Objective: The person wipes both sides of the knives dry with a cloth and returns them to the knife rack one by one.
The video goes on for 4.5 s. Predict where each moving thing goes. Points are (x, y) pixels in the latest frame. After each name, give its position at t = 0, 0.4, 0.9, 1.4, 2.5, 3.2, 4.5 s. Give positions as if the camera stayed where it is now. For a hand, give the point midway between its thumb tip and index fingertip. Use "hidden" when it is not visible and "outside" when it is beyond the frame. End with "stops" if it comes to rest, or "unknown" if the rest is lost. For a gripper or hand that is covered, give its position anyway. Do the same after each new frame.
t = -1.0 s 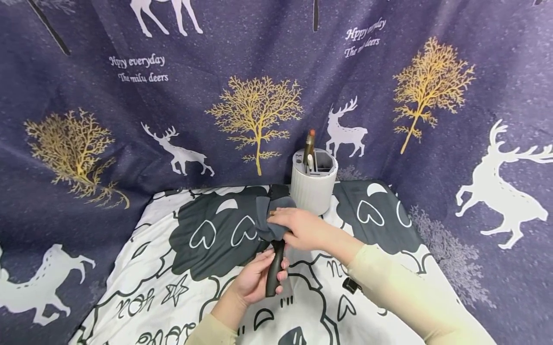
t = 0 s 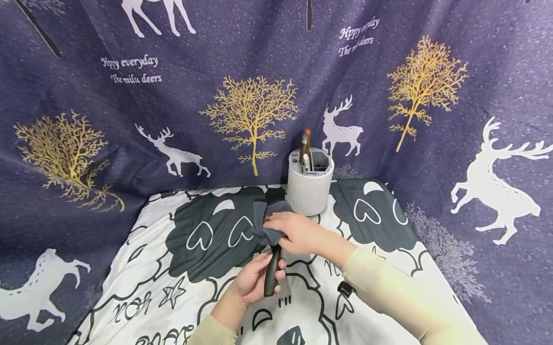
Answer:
black cleaver knife: (276, 252) (277, 247) (280, 245) (282, 248) (281, 249) (289, 211) hidden
dark gray and pink cloth: (268, 221) (270, 218) (287, 197) (305, 212) (316, 228) (276, 239) (278, 264)
left hand: (277, 254) (278, 256) (286, 264) (283, 273) (271, 265) (274, 250) unknown
right hand: (269, 233) (271, 229) (286, 203) (304, 195) (319, 207) (270, 251) (279, 283)

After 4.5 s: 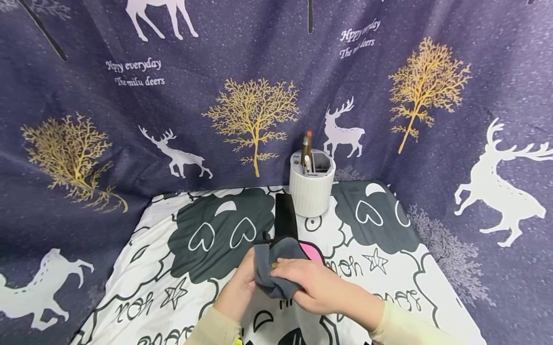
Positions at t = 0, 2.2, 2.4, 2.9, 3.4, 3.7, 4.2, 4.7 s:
black cleaver knife: hidden hidden (276, 235) (276, 236) (272, 232) (263, 222) (272, 214) (273, 208)
dark gray and pink cloth: (279, 265) (265, 283) (262, 280) (259, 282) (269, 294) (298, 284) (295, 267) (292, 265)
right hand: (280, 284) (272, 296) (273, 285) (268, 286) (274, 301) (298, 271) (303, 244) (298, 239)

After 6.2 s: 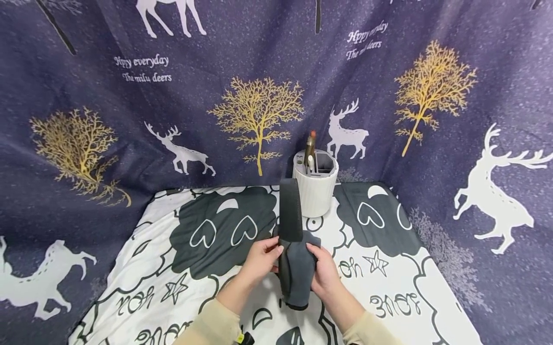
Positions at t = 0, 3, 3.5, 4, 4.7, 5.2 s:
black cleaver knife: (291, 232) (255, 201) (259, 201) (263, 201) (257, 220) (256, 227)
dark gray and pink cloth: (298, 270) (269, 233) (271, 254) (269, 237) (274, 260) (307, 268)
left hand: (282, 243) (271, 233) unknown
right hand: (303, 242) (265, 254) (270, 285) (269, 259) (282, 284) (314, 251)

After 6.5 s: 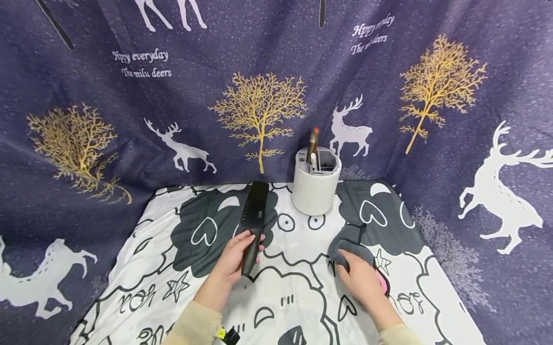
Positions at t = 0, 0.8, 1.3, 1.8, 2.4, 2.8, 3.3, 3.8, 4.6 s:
black cleaver knife: (253, 227) (252, 220) (247, 209) (258, 156) (285, 113) (304, 116) (313, 121) (314, 130) (316, 138)
dark gray and pink cloth: (353, 256) (356, 257) (354, 264) (356, 269) stops
left hand: (254, 234) (249, 234) (236, 218) (227, 162) (254, 101) (277, 87) (304, 98) (316, 105) (324, 115)
right hand: (339, 257) (342, 259) (342, 262) (355, 222) (334, 194) (325, 189) stops

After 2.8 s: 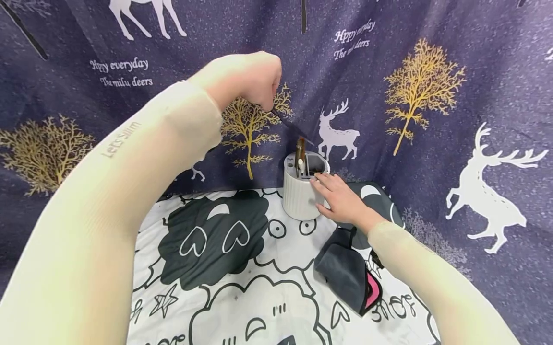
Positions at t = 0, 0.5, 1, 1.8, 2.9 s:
black cleaver knife: (287, 123) (297, 126) (299, 135) (301, 143) hidden
left hand: (258, 94) (287, 104) (300, 110) (309, 120) (319, 145)

